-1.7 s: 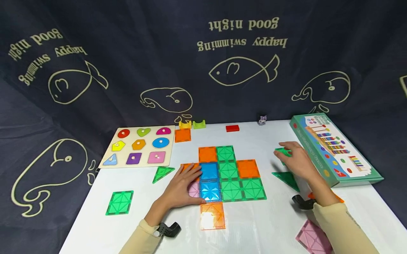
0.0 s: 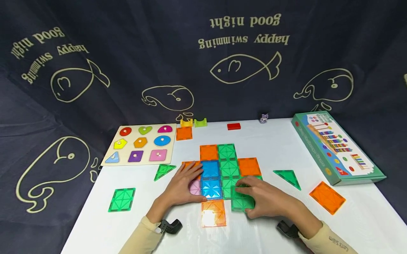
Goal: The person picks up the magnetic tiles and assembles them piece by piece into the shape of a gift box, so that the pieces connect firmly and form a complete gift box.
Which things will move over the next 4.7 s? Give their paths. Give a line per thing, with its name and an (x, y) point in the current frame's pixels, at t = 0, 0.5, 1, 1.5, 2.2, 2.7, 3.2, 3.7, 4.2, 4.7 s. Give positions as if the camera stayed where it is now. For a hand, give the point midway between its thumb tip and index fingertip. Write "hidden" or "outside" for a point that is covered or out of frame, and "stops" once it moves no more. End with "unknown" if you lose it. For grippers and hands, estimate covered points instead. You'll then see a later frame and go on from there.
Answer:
green square magnetic tile: (242, 200) (238, 213) stops
right hand: (241, 202) (236, 218) (234, 216) (232, 218) (245, 191) (257, 175) (257, 174) (256, 175) (256, 178) (256, 180)

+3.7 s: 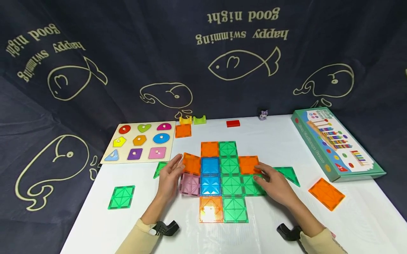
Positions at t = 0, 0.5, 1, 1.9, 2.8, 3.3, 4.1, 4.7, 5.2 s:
left hand: (181, 161) (188, 157) (190, 151) (198, 149) (202, 152) (197, 158) (199, 155) stops
right hand: (255, 173) (255, 176) (254, 178) (254, 179) (253, 179) (253, 179) (245, 183) (217, 211) (219, 213)

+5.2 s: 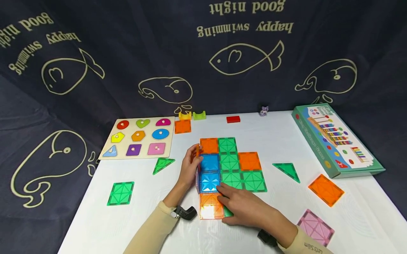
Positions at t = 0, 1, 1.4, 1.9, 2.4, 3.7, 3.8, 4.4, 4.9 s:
green square magnetic tile: (231, 206) (233, 198) (232, 191) (232, 190) (232, 190) (232, 189) hidden hidden hidden
orange square magnetic tile: (211, 206) (211, 198) (209, 191) stops
right hand: (220, 210) (219, 201) (218, 191) stops

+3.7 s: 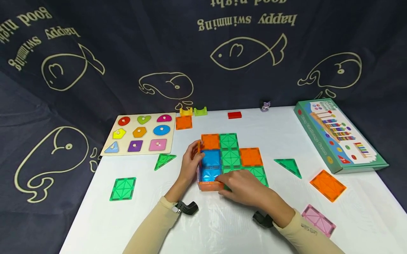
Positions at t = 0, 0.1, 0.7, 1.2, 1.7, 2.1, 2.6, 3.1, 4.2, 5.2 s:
right hand: (218, 189) (216, 189) (216, 191) (218, 189) (216, 187) (221, 178) (249, 149) (262, 145) (261, 146) (248, 155)

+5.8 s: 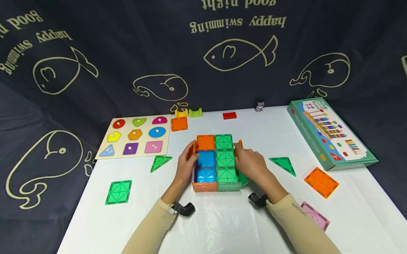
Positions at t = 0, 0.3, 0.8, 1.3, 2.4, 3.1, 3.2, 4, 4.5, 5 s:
green square magnetic tile: (229, 186) (229, 186) (229, 186) (229, 186) (229, 190) (229, 190) (229, 190) (220, 192) (207, 190) (205, 190)
orange square magnetic tile: (205, 187) (205, 187) (205, 187) (205, 187) (204, 189) (203, 189) (203, 188) (197, 183) (190, 170) (191, 169)
left hand: (196, 148) (196, 147) (196, 147) (195, 146) (193, 162) (200, 176) (202, 176) (196, 172) (190, 163) (189, 159)
right hand: (236, 150) (234, 144) (234, 140) (235, 142) (238, 147) (238, 144) (240, 140) (242, 140) (252, 151) (247, 143)

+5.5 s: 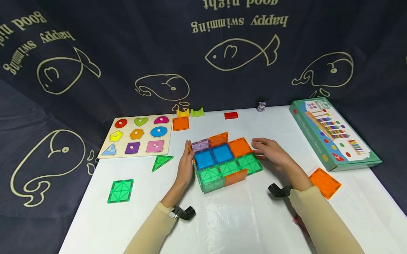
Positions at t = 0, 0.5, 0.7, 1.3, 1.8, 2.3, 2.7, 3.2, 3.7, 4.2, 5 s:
green square magnetic tile: (200, 181) (194, 173) stops
left hand: (190, 145) (194, 139) (195, 139) (194, 139) (194, 140) (194, 140) (194, 140) (195, 142) stops
right hand: (254, 142) (252, 147) (247, 144) (240, 151) (236, 150) (234, 144) (236, 135) stops

